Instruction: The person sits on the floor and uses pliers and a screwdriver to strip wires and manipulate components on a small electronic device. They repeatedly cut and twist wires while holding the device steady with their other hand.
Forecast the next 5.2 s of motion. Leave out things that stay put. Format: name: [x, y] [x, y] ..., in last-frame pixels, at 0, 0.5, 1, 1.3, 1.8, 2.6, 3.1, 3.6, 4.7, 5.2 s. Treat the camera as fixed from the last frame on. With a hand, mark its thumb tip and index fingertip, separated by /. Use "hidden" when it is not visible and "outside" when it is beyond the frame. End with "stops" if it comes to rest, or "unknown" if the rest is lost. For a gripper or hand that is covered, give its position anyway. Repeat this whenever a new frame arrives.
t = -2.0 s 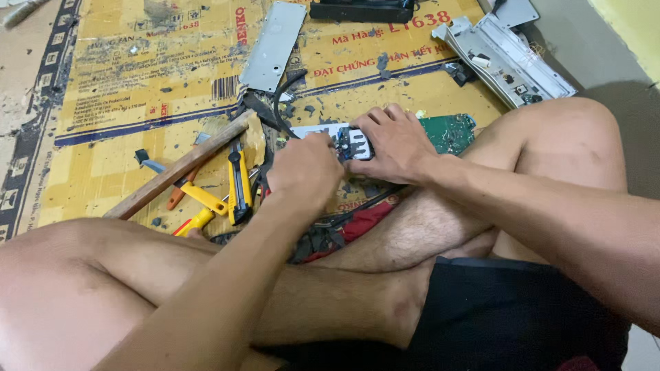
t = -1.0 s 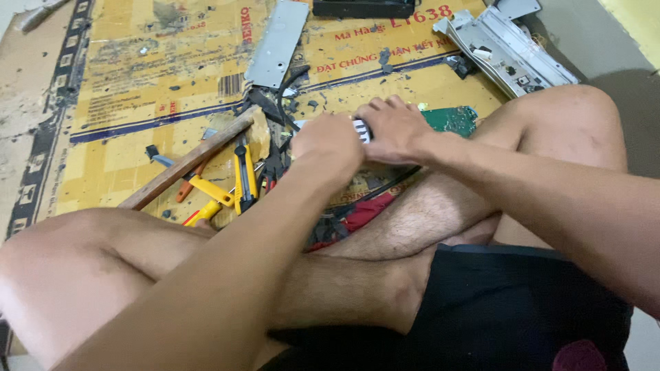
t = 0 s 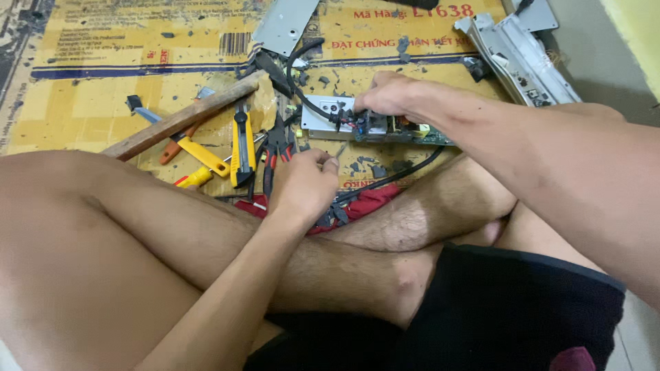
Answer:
screwdriver with amber handle: [334, 158] [336, 164] [343, 190] [346, 195] stops
pliers with red and black handles: [276, 150] [276, 150] [276, 150] [276, 150] [282, 147] [312, 110] [314, 101] [305, 126] [331, 152] [290, 146]
green circuit board with heat sink: [400, 129] [401, 129] [398, 131] [400, 132] [412, 132] [437, 125] stops
short black power cable: [292, 79] [292, 79] [292, 79] [292, 79] [292, 79] [292, 79] [292, 79] [267, 165] [336, 181] [336, 181]
left hand: [339, 166]/[340, 168] [334, 171]/[334, 171] [341, 184]/[339, 181] [342, 186]/[325, 186] [296, 163]/[267, 159] [308, 112]/[290, 110] [302, 106]/[289, 96] [320, 126]/[316, 138] [325, 175]/[323, 169] [294, 165]/[282, 175]
right hand: [357, 111]/[373, 107] [354, 115]/[366, 110] [357, 109]/[371, 101] [352, 111]/[371, 99] [359, 103]/[379, 96] [374, 144]/[391, 108] [373, 143]/[393, 107] [370, 141]/[393, 108] [386, 132]/[388, 127] [517, 64]/[518, 48]

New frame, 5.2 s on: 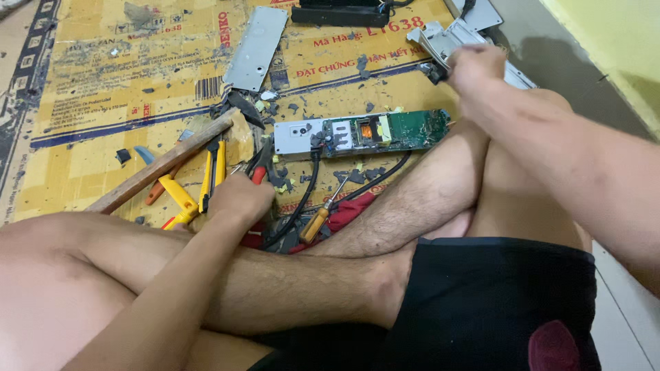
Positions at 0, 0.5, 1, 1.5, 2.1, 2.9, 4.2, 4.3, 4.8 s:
screwdriver with amber handle: [324, 211] [324, 211] [324, 211] [324, 211] [322, 197] [316, 197] stops
pliers with red and black handles: [260, 173] [259, 171] [239, 177] [239, 177] [239, 177] [248, 172] [281, 180] [284, 174] [285, 162]
short black power cable: [303, 201] [303, 201] [276, 167] [256, 151] [229, 165] [229, 165] [233, 105] [229, 92] [267, 53]
left hand: [266, 189]/[258, 200] [267, 183]/[239, 178] [295, 181]/[296, 182] [264, 159]/[259, 160] [313, 203]/[313, 198] [255, 184]/[248, 186] [271, 205]/[262, 193] [271, 200]/[265, 189] [278, 189]/[276, 187]
right hand: [457, 64]/[456, 50] [339, 126]/[348, 102] [334, 156]/[344, 120] [333, 157]/[341, 122] [332, 147]/[344, 117] [342, 135]/[357, 110] [297, 128]/[306, 126] [297, 131]/[313, 123] [321, 108]/[322, 97]

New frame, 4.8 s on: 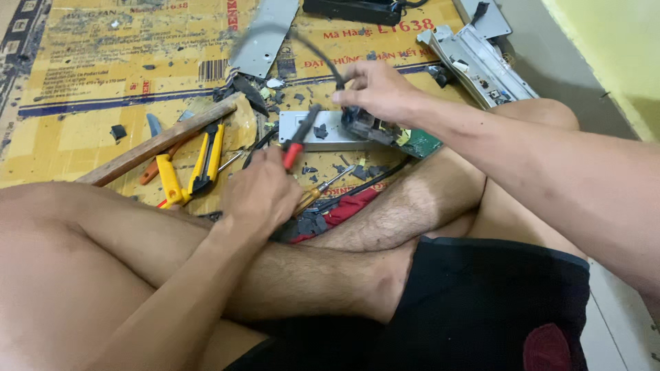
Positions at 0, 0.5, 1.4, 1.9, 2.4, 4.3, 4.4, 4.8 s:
pliers with red and black handles: [294, 150] [307, 167] [303, 164] [305, 163] [305, 163] stops
short black power cable: [291, 34] [272, 75] stops
left hand: [284, 177]/[282, 176] [292, 195]/[289, 178] [292, 193]/[285, 173] [289, 191]/[287, 176] [290, 191]/[289, 178] [295, 185]/[293, 176] [294, 186]/[292, 177] [293, 187]/[295, 181]
right hand: [335, 99]/[336, 89] [328, 125]/[329, 118] [371, 136]/[379, 134] unknown

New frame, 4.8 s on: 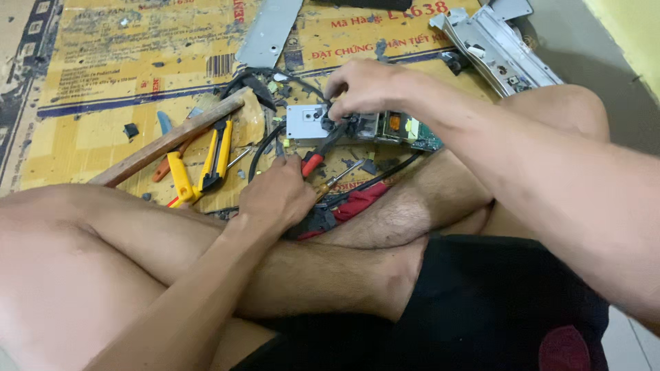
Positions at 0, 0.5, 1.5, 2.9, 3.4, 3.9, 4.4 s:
pliers with red and black handles: [313, 162] [323, 148] [341, 131] [351, 140] [349, 140] [346, 157] [354, 154]
green circuit board with heat sink: [394, 129] [399, 124] [401, 120] [420, 120] stops
short black power cable: [276, 72] [270, 78] [294, 95] stops
left hand: [297, 185]/[299, 178] [311, 176]/[309, 169] [349, 161]/[339, 159] [362, 164]/[343, 170] [359, 161]/[358, 171] [363, 165]/[359, 173] [376, 181]/[359, 180]
right hand: [334, 112]/[328, 100] [334, 96]/[330, 96] [381, 93]/[385, 96] [372, 127]/[380, 107] [372, 125]/[379, 107] [368, 149]/[377, 109] [380, 136]/[386, 117]

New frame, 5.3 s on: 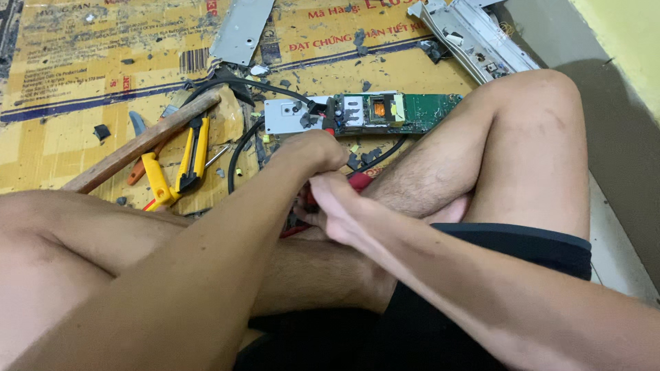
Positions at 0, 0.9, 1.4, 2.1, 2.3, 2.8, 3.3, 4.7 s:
screwdriver with amber handle: [341, 165] [341, 165] [341, 165] [341, 165] [341, 165] [341, 165] [341, 165] [320, 144]
pliers with red and black handles: [329, 134] [323, 134] [328, 150] [279, 110] [287, 106] [332, 86] [303, 123] [241, 146]
green circuit board with heat sink: [394, 111] [394, 111] [392, 108] [398, 112] [400, 110] [408, 111] [408, 111] [394, 111]
short black power cable: [256, 85] [256, 85] [256, 85] [217, 84] [216, 80] [271, 18] outside [476, 5]
left hand: [338, 158]/[323, 158] [337, 161]/[325, 157] [343, 129]/[360, 144] [304, 118]/[293, 115] [313, 126]/[301, 111] [333, 113]/[327, 85] [319, 134]/[311, 126] [311, 144]/[317, 149]
right hand: [301, 172]/[299, 181] [291, 178]/[297, 181] [342, 102]/[371, 83] [336, 131]/[368, 91] [335, 121]/[368, 91] [357, 58]/[341, 86] outside [338, 143]/[347, 99]

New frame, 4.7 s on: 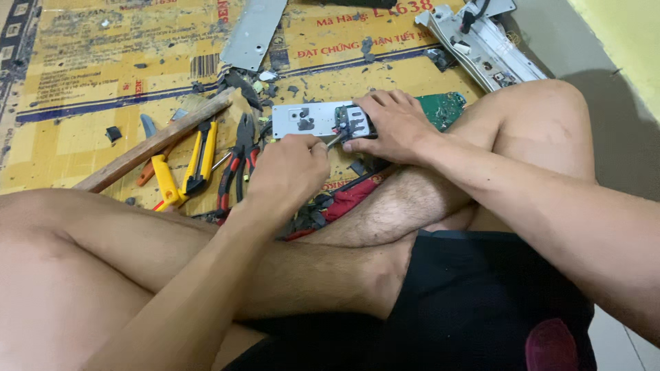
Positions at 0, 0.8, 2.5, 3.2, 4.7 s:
screwdriver with amber handle: [328, 145] [353, 136] hidden hidden [309, 176]
green circuit board with heat sink: [400, 115] [407, 113] [439, 107] [431, 108] [407, 114]
left hand: [318, 146]/[324, 151] [349, 143]/[336, 151] [412, 134]/[409, 138] [373, 125]/[356, 125] [307, 182]/[312, 175]
right hand: [345, 146]/[354, 103] [353, 147]/[358, 106] [367, 127]/[383, 88] [377, 139]/[379, 109] [329, 125]/[332, 121]

